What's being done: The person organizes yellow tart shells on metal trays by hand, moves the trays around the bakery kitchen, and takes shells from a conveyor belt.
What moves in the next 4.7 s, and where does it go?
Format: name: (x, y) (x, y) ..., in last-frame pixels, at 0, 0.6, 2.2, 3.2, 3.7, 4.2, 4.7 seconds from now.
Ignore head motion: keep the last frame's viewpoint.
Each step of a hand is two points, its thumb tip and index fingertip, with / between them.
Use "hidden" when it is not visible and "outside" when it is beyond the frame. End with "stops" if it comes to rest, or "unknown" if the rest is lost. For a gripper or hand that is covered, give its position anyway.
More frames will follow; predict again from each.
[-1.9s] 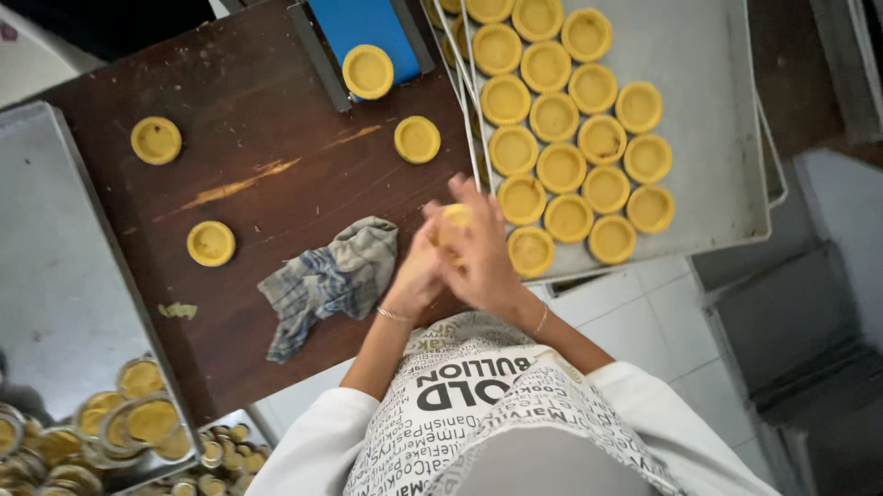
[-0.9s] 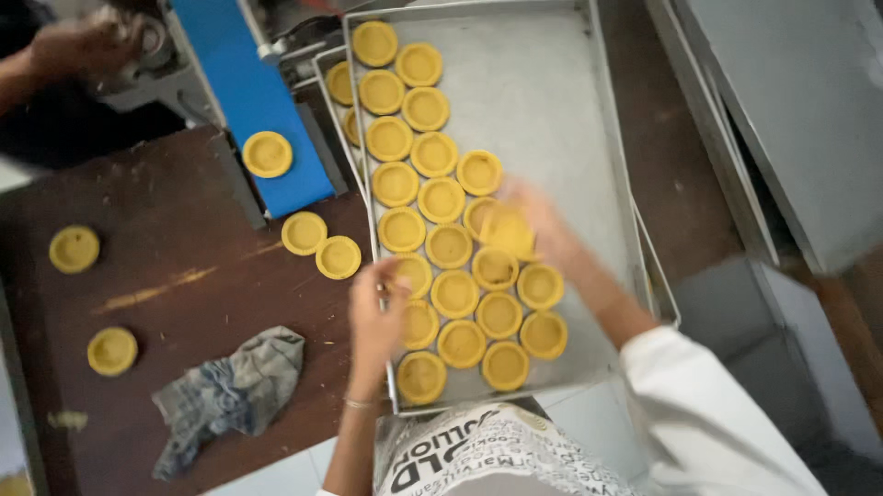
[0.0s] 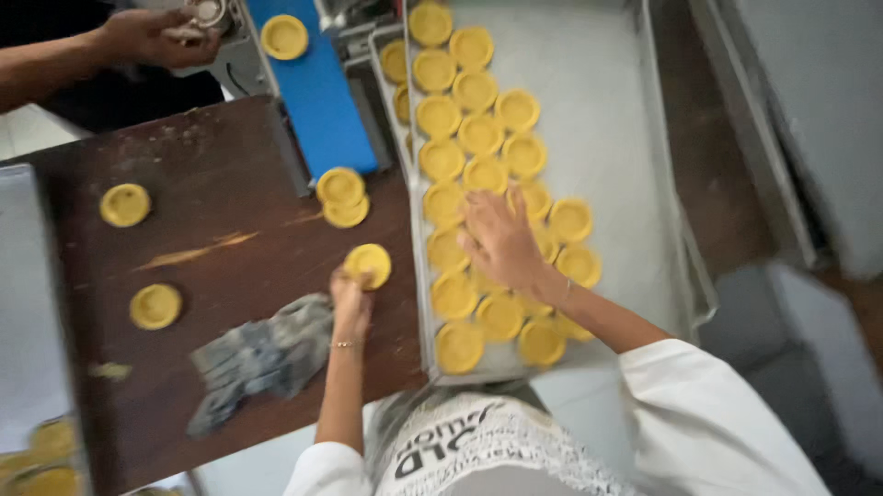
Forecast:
yellow tart shell: (367, 266) (332, 387) (509, 68) stops
yellow tart shell: (345, 209) (345, 209) (325, 347) (426, 231) (518, 24) stops
yellow tart shell: (339, 187) (339, 187) (339, 187) (339, 187) (371, 293) (368, 329) (398, 407)
left hand: (370, 272)/(353, 265) (356, 391)/(353, 356) (347, 344)/(354, 318) (378, 246)/(374, 233) (359, 301)/(356, 290) (382, 350)/(384, 308) (416, 414)/(419, 381)
right hand: (450, 240)/(451, 205) (306, 375)/(323, 313) (294, 394)/(292, 346) (438, 190)/(422, 196) outside/(538, 7) (324, 353)/(346, 283) (370, 413)/(393, 338)

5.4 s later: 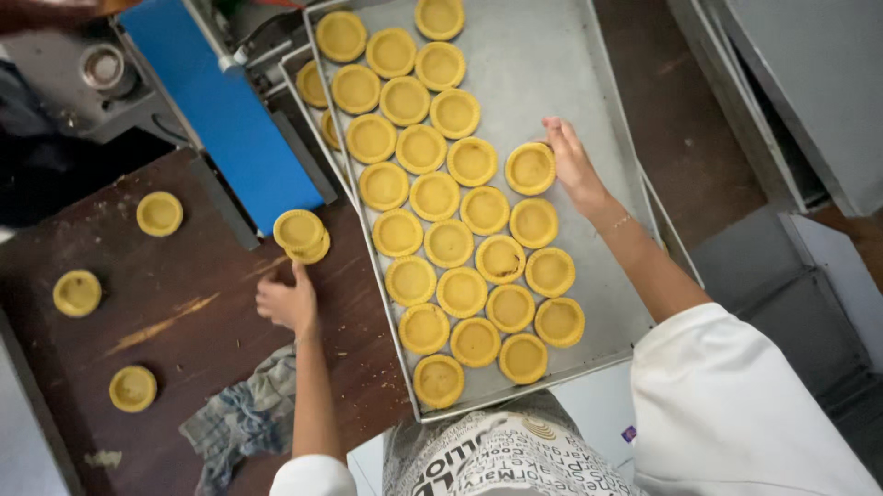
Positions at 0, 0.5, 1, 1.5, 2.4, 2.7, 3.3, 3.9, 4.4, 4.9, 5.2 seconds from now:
yellow tart shell: (530, 168) (513, 178) stops
yellow tart shell: (310, 247) (323, 291) (356, 482) (393, 469) (507, 112) (503, 124) hidden hidden (497, 132) stops
yellow tart shell: (297, 230) (297, 230) (297, 230) (297, 230) (297, 230) (320, 304) outside (362, 437) (484, 209) (490, 62) (479, 82)
yellow tart shell: hidden hidden hidden (297, 255) (297, 255) (297, 255) (297, 255) (297, 255) (297, 255) (299, 257) (335, 311)
left hand: (301, 264)/(273, 279) (328, 282)/(316, 274) (384, 468)/(382, 424) (412, 450)/(409, 417) (315, 302)/(289, 317) (319, 304)/(306, 301) (341, 476)/(330, 423) (405, 418)/(395, 374) (363, 271)/(337, 259) (307, 261)/(281, 278) (334, 319)/(326, 301)
right hand: (556, 121)/(548, 117) (467, 251)/(479, 208) (379, 376)/(338, 350) (402, 377)/(367, 362) (513, 87)/(524, 77) (498, 133)/(516, 102) (303, 430)/(294, 347) (382, 337)/(357, 308) (465, 160)/(454, 176) (468, 93)/(471, 66) (433, 250)/(401, 254)

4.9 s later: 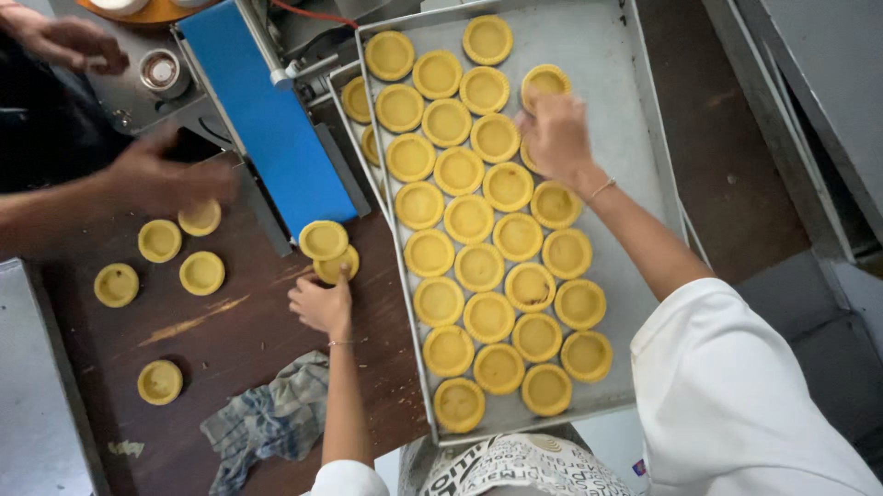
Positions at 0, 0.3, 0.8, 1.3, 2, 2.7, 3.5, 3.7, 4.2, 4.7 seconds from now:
yellow tart shell: (545, 88) (518, 95) stops
yellow tart shell: (335, 263) (366, 319) (354, 488) (384, 463) (547, 151) (543, 52) hidden hidden hidden hidden
yellow tart shell: (323, 240) (323, 240) (323, 240) (323, 240) (323, 240) (353, 300) (426, 481) (425, 477) (493, 451) (651, 353)
left hand: (343, 268)/(316, 282) (364, 328)/(357, 308) (387, 482)/(378, 428) (413, 457)/(405, 414) (360, 292)/(335, 280) (351, 304)/(333, 310) (440, 455)/(440, 406) (442, 481)/(437, 436) (510, 468)/(511, 427) (525, 347)/(507, 313)
right hand: (519, 117)/(525, 90) (472, 269)/(440, 270) (368, 450)/(338, 387) (393, 430)/(367, 380) (559, 107)/(542, 113) (479, 67)/(492, 35) (404, 460)/(406, 355) (461, 452)/(418, 389) (520, 393)/(481, 368) (678, 331)/(643, 324)

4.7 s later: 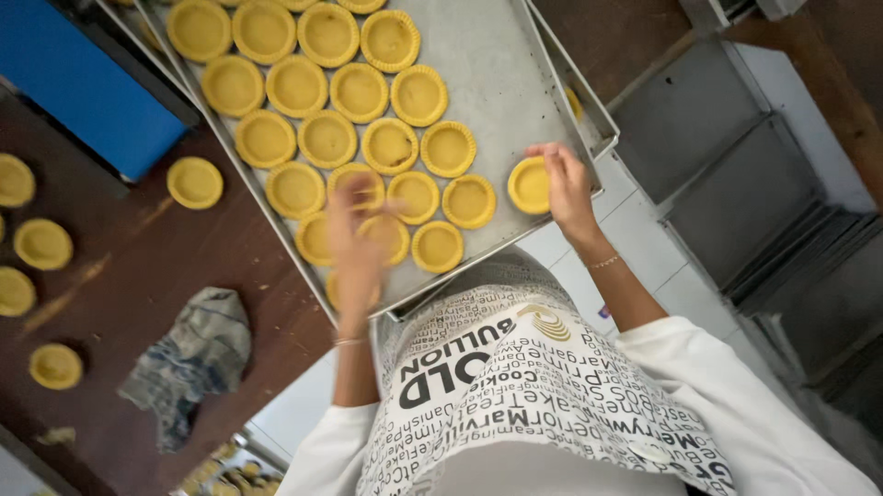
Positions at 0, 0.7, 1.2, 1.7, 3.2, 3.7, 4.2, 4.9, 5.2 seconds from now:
yellow tart shell: (533, 185) (528, 204) stops
yellow tart shell: (195, 182) (222, 177) (259, 345) (344, 329) (511, 152) stops
yellow tart shell: (11, 180) (11, 180) (11, 180) (11, 180) (11, 180) (11, 180) (23, 184) (59, 257) outside
yellow tart shell: (43, 244) (43, 244) (43, 244) (43, 244) (43, 244) (43, 244) (43, 244) (46, 268) outside
yellow tart shell: (11, 291) (11, 291) (11, 291) (11, 291) (11, 291) (11, 291) (28, 286) (57, 309) outside
left hand: (395, 214)/(365, 183) (225, 188)/(192, 194) (254, 349)/(241, 318) (348, 336)/(332, 295) (228, 336)/(195, 328) (231, 348)/(208, 343) (75, 296)/(13, 280) (87, 310)/(47, 294) (40, 267)/outside
right hand: (549, 151)/(522, 158) (444, 265)/(438, 236) (244, 264)/(213, 212) (340, 257)/(301, 228) (442, 177)/(446, 152) (135, 360)/(118, 348) (78, 199)/outside (97, 269)/(46, 250) (21, 247)/outside

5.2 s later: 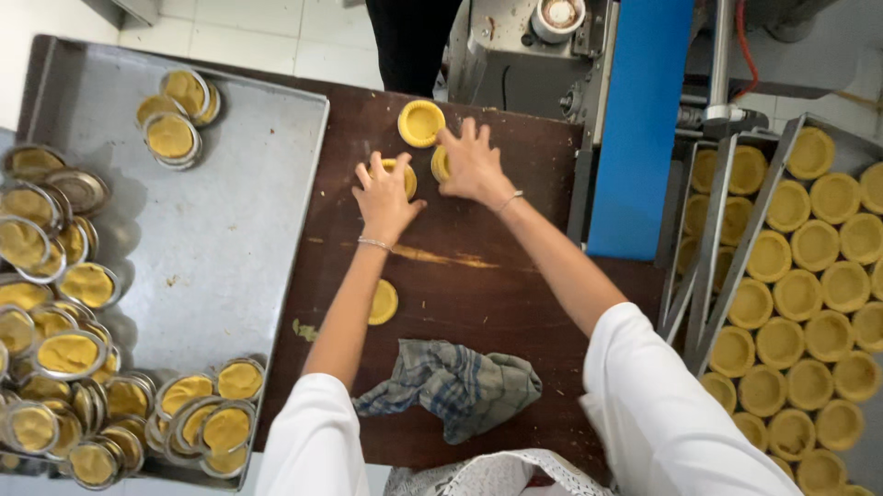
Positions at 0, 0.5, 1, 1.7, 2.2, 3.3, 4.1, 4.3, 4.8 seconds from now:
yellow tart shell with dark spot: (399, 180) (454, 260) (683, 371) (873, 445) outside outside stops
yellow tart shell: (447, 160) (576, 327) outside outside outside outside outside stops
yellow tart shell: (444, 165) (567, 323) outside (878, 468) stops
yellow tart shell: (446, 163) (590, 336) outside outside outside outside outside stops
yellow tart shell: (396, 176) (460, 258) (680, 386) outside outside outside outside outside outside
left hand: (420, 204)/(406, 159) (466, 275)/(458, 236) (682, 373)/(668, 335) outside/(867, 408) outside outside (607, 429)/(591, 409) (519, 368)/(500, 349) (432, 303)/(384, 275)
right hand: (444, 193)/(442, 140) (539, 350)/(573, 295) (857, 456)/outside outside (847, 440)/(879, 407) (874, 396)/outside outside (848, 273)/outside (431, 155)/(438, 110)

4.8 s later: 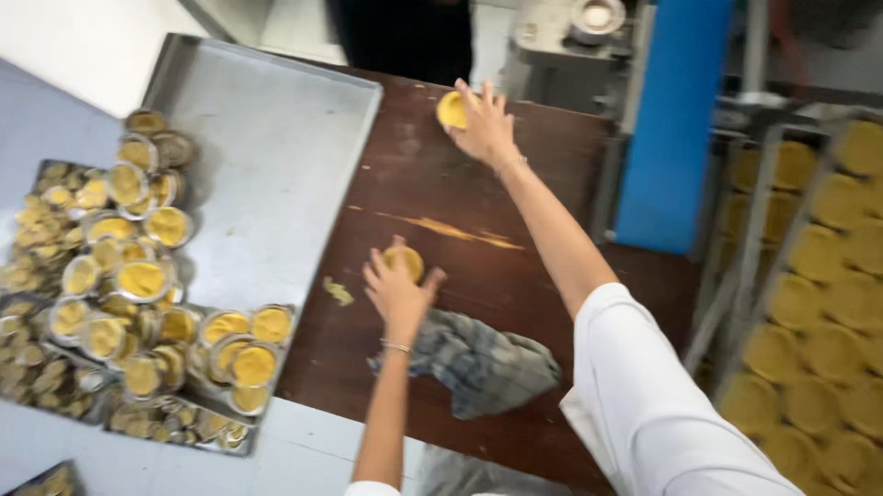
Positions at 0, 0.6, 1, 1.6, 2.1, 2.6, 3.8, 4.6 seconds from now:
yellow tart shell: (402, 265) (395, 308) (621, 343) outside outside outside stops
yellow tart shell: (457, 112) (607, 232) outside outside stops
yellow tart shell: hidden hidden (871, 197) (871, 197) (871, 197) (615, 278) outside outside
left hand: (439, 271)/(396, 239) (420, 311)/(397, 284) (633, 354)/(606, 304) outside (658, 329)/(636, 297) (584, 283)/(558, 273) outside/(814, 494) (567, 335)/(547, 323)
right hand: (451, 134)/(461, 92) (592, 259)/(599, 209) outside outside outside outside outside/(841, 492) outside

